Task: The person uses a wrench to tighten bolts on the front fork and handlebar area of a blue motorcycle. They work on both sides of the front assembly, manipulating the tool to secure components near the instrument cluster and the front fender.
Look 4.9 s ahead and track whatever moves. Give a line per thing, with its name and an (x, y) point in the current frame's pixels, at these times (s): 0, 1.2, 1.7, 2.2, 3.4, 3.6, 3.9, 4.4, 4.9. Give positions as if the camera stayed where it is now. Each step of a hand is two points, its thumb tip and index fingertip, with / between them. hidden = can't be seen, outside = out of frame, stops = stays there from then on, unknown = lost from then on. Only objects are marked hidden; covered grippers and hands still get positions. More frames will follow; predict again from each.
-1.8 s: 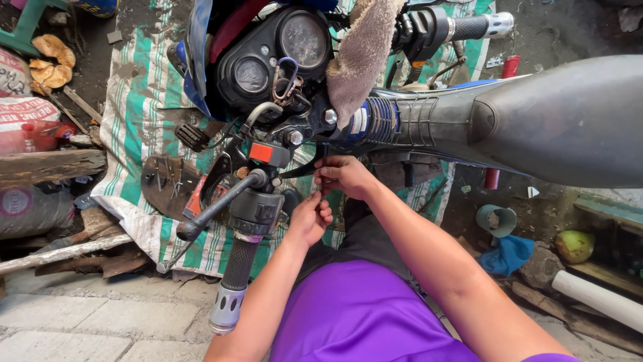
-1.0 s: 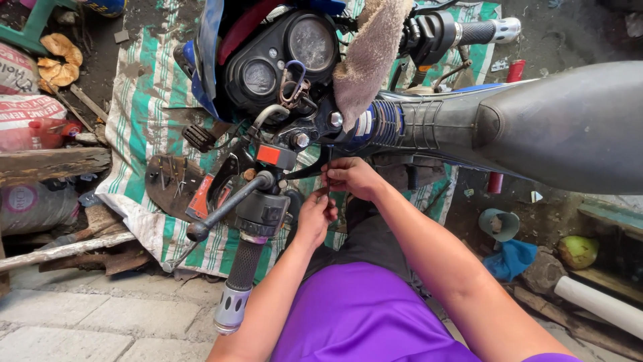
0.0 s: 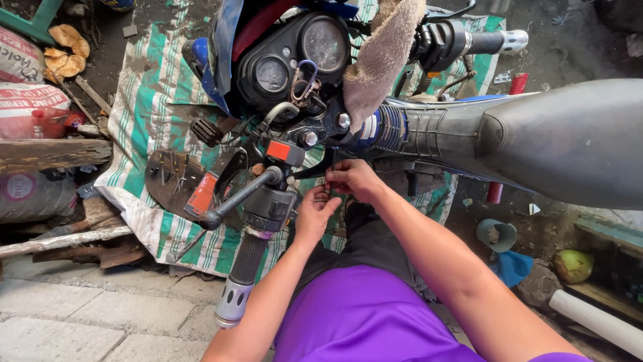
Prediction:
left hand: (340, 200)/(325, 187) (335, 198)/(329, 190) (326, 192)/(329, 195) (330, 188)/(334, 193) (323, 191)/(324, 193) (341, 196)/(332, 198) (330, 196)/(333, 198) (338, 147)/(328, 149) (341, 145)/(331, 147)

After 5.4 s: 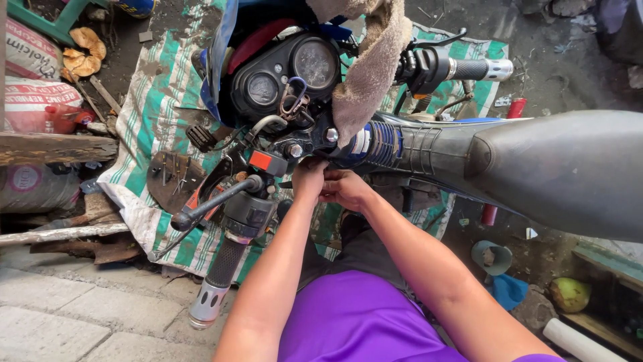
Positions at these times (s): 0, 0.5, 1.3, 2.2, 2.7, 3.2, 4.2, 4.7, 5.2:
thin dark metal Allen wrench: hidden hidden hidden hidden hidden hidden (273, 216) (167, 206) (217, 160)
left hand: (329, 160)/(326, 161) (330, 159)/(328, 163) (332, 168)/(330, 169) (326, 173)/(329, 175) (327, 174)/(327, 176) (332, 172)/(327, 175) (212, 228)/(217, 228) (120, 228)/(131, 232) (91, 120)/(100, 129)
right hand: (313, 183)/(316, 177) (312, 183)/(318, 180) (318, 186)/(320, 179) (314, 192)/(315, 186) (312, 194)/(314, 187) (312, 199)/(317, 194) (270, 222)/(273, 215) (180, 225)/(171, 211) (215, 177)/(218, 163)

